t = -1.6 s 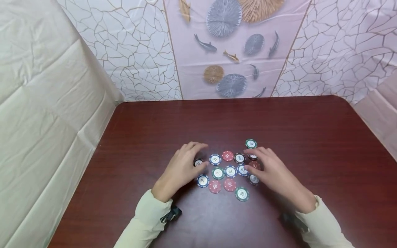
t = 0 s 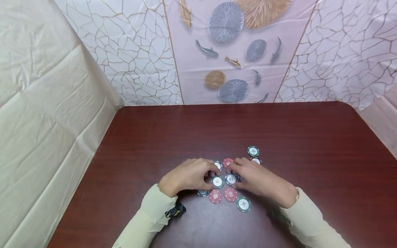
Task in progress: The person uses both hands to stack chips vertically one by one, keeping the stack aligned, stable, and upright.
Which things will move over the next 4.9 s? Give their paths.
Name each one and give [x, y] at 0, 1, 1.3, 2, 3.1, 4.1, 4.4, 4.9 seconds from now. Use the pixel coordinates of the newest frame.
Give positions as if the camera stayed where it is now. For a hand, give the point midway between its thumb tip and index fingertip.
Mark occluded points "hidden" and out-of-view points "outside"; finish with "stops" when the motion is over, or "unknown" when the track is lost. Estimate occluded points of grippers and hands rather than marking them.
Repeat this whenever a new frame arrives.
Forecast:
blue and white poker chip: [231, 179] [224, 177] [222, 179] [219, 179] stops
right hand: [234, 179] [227, 177] [226, 178] [223, 178] [237, 161] [244, 165] [245, 166] [242, 166]

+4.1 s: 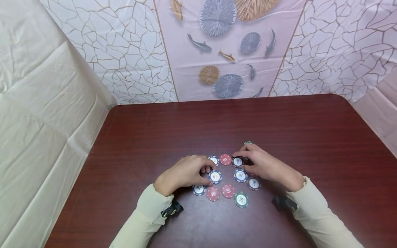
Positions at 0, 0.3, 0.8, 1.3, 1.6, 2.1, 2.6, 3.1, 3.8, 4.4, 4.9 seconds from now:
black and white poker chip: [238, 162] [238, 162] [235, 162] [221, 170] [219, 174] [219, 174] [217, 176] stops
right hand: [241, 161] [241, 162] [238, 162] [224, 170] [221, 173] [221, 173] [220, 175] [219, 174] [220, 176] stops

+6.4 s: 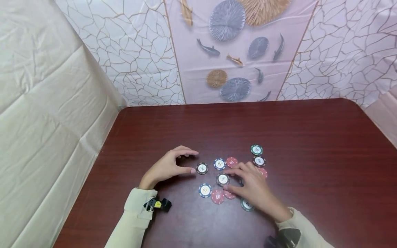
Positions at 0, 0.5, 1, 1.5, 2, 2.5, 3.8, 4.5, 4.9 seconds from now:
black and white poker chip: [202, 168] [202, 168] [202, 168] [201, 169] [202, 170] [207, 172] [221, 178] stops
left hand: [201, 162] [206, 166] [206, 168] [207, 170] [209, 170] [213, 173] [226, 178] [227, 176] [222, 164]

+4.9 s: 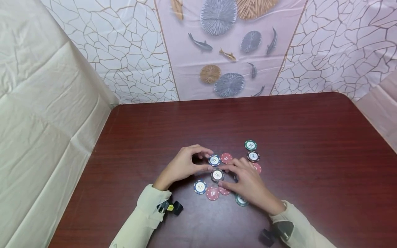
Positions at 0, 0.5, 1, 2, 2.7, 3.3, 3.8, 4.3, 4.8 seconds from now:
blue and white poker chip: [215, 161] [214, 161] [213, 162] [212, 163] [208, 164] [212, 171] [215, 172] stops
left hand: [217, 161] [217, 159] [218, 162] [218, 163] [214, 165] [217, 172] stops

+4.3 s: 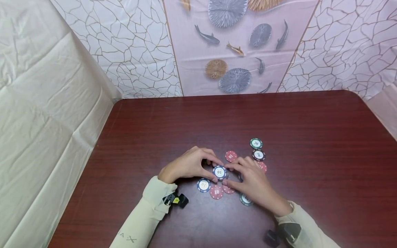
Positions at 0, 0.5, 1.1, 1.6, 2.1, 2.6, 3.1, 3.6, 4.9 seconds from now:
blue and white poker chip: [203, 185] [203, 185] [203, 185] [203, 185] [203, 185] [203, 185] [204, 185] [203, 184] [212, 174]
left hand: [225, 173] [224, 172] [224, 172] [224, 173] [215, 173] [208, 182] [208, 185] [208, 185] [217, 174]

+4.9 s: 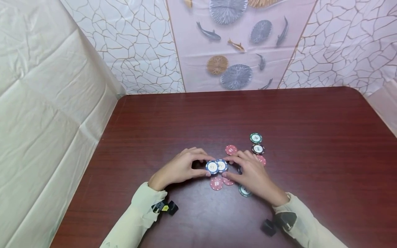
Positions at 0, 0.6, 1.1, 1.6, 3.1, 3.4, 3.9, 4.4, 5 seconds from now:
blue and white poker chip: [212, 167] [218, 165] stops
left hand: [217, 167] [223, 165] [224, 166] [225, 166] [217, 171] [220, 179] [221, 183] [219, 186] [219, 181]

